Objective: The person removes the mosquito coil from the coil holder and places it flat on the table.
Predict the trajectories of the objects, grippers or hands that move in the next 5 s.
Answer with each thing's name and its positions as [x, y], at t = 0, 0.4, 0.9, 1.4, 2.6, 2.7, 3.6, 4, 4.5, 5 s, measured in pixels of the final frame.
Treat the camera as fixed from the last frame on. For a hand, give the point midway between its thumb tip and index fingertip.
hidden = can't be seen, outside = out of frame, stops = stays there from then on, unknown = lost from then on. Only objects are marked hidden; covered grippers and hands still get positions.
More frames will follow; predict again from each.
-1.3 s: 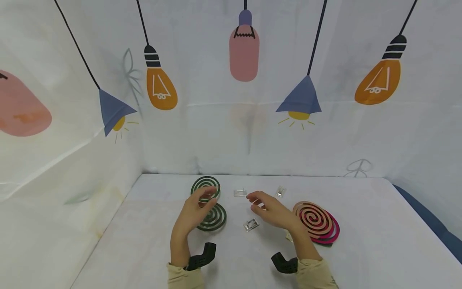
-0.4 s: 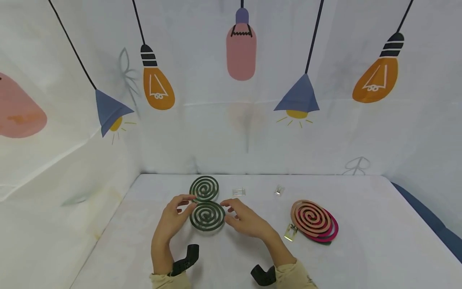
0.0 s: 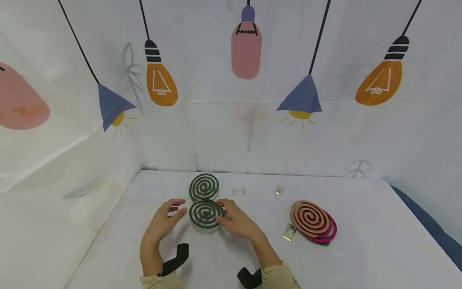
green spiral mosquito coil: [206, 214] [206, 214] [204, 214] [203, 214] [202, 213] [203, 213] [209, 208] [213, 206] [218, 206] [219, 205]
left hand: [185, 208] [186, 212] [191, 214] [192, 212] [190, 209] [190, 208] [194, 204] [198, 203] [202, 203] [204, 203]
right hand: [217, 213] [219, 211] [217, 214] [216, 212] [216, 211] [216, 210] [223, 204] [226, 202] [230, 201] [232, 201]

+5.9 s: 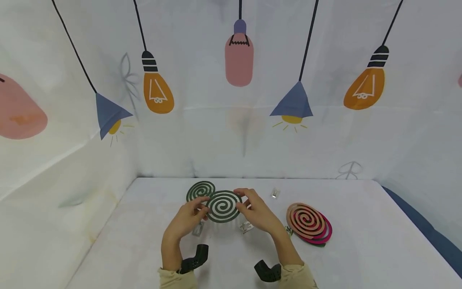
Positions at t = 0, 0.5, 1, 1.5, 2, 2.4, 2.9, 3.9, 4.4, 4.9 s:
green spiral mosquito coil: [223, 206] [229, 205] [233, 205] [239, 205] [243, 204] [245, 204] [251, 203] [253, 203] [254, 203] [258, 201]
left hand: [209, 207] [215, 206] [220, 207] [226, 207] [231, 206] [233, 206] [238, 207] [240, 207] [242, 205] [245, 204]
right hand: [235, 201] [240, 198] [246, 197] [250, 197] [255, 196] [257, 196] [262, 195] [263, 193] [264, 192] [268, 191]

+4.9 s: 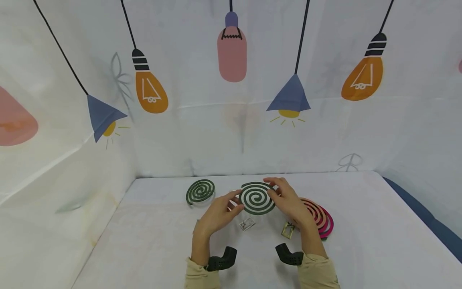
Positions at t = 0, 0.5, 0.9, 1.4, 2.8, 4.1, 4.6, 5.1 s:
green spiral mosquito coil: [257, 197] [262, 197] [263, 196] [265, 196] [273, 196] [286, 202] [290, 206] [294, 208]
left hand: [244, 201] [249, 201] [250, 200] [252, 200] [261, 200] [274, 208] [278, 212] [283, 214]
right hand: [267, 188] [272, 187] [274, 186] [277, 187] [287, 186] [298, 189] [301, 194] [304, 197]

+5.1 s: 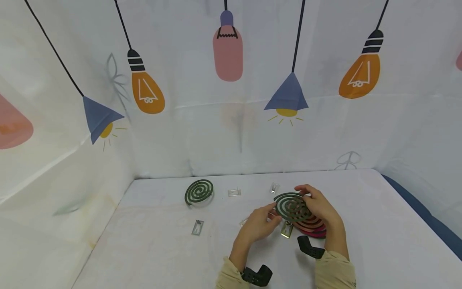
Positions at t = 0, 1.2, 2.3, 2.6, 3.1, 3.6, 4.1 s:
green spiral mosquito coil: [293, 207] [303, 210] stops
left hand: [281, 213] [293, 217] [293, 220] [292, 219] [283, 211] [263, 198] [234, 191]
right hand: [302, 195] [310, 197] [311, 199] [310, 199] [305, 190] [287, 186] [263, 188]

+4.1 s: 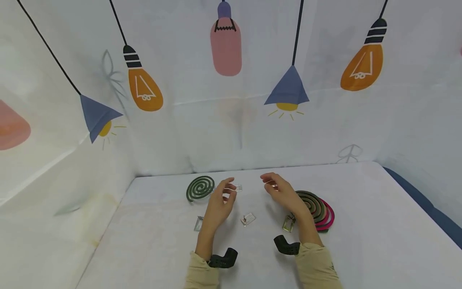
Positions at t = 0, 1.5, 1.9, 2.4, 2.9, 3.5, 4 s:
left hand: [235, 188] [173, 189] [167, 195] [172, 194] [179, 193] stops
right hand: [264, 183] [217, 191] [210, 189] [209, 190] [209, 191] [210, 191] [213, 188]

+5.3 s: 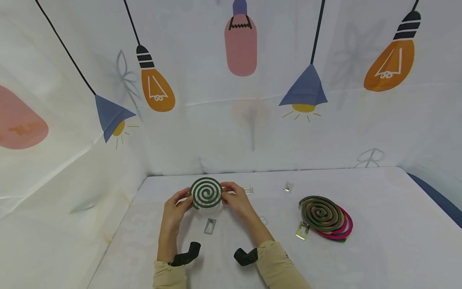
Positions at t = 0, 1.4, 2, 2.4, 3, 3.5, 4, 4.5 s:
green spiral mosquito coil: [206, 193] [212, 192] [216, 191] [221, 191] [229, 190] [240, 191] [249, 192] [257, 194]
left hand: [190, 195] [196, 193] [200, 193] [206, 193] [213, 193] [223, 192] [233, 194] [241, 194]
right hand: [222, 191] [228, 190] [232, 188] [237, 189] [246, 187] [257, 187] [266, 188] [273, 190]

